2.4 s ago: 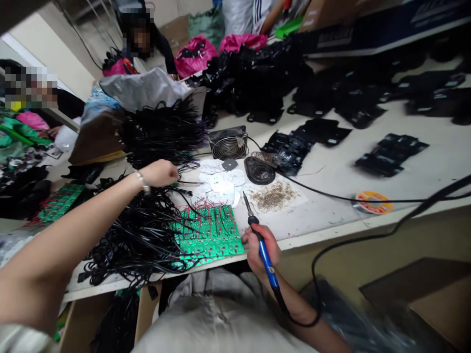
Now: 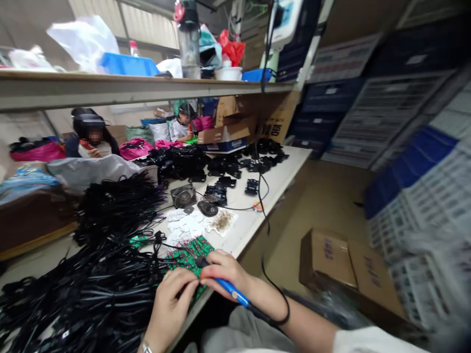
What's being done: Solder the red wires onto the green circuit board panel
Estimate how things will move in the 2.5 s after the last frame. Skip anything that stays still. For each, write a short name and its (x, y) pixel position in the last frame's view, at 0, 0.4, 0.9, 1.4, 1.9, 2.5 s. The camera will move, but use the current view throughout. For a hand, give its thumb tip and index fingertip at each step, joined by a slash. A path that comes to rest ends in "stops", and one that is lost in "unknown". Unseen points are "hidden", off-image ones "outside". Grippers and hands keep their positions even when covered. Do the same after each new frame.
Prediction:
blue soldering iron: (223, 282) (222, 289) (223, 264) (222, 255) (223, 262) (234, 263)
left hand: (194, 280)/(199, 286) (196, 285)/(201, 281) (201, 263)/(205, 263) (199, 255)/(201, 259) (201, 260)/(202, 265) (202, 264)/(201, 272)
right hand: (203, 281)/(201, 279) (204, 281)/(203, 278) (209, 260)/(206, 263) (205, 253)/(206, 258) (208, 257)/(208, 259) (217, 257)/(217, 260)

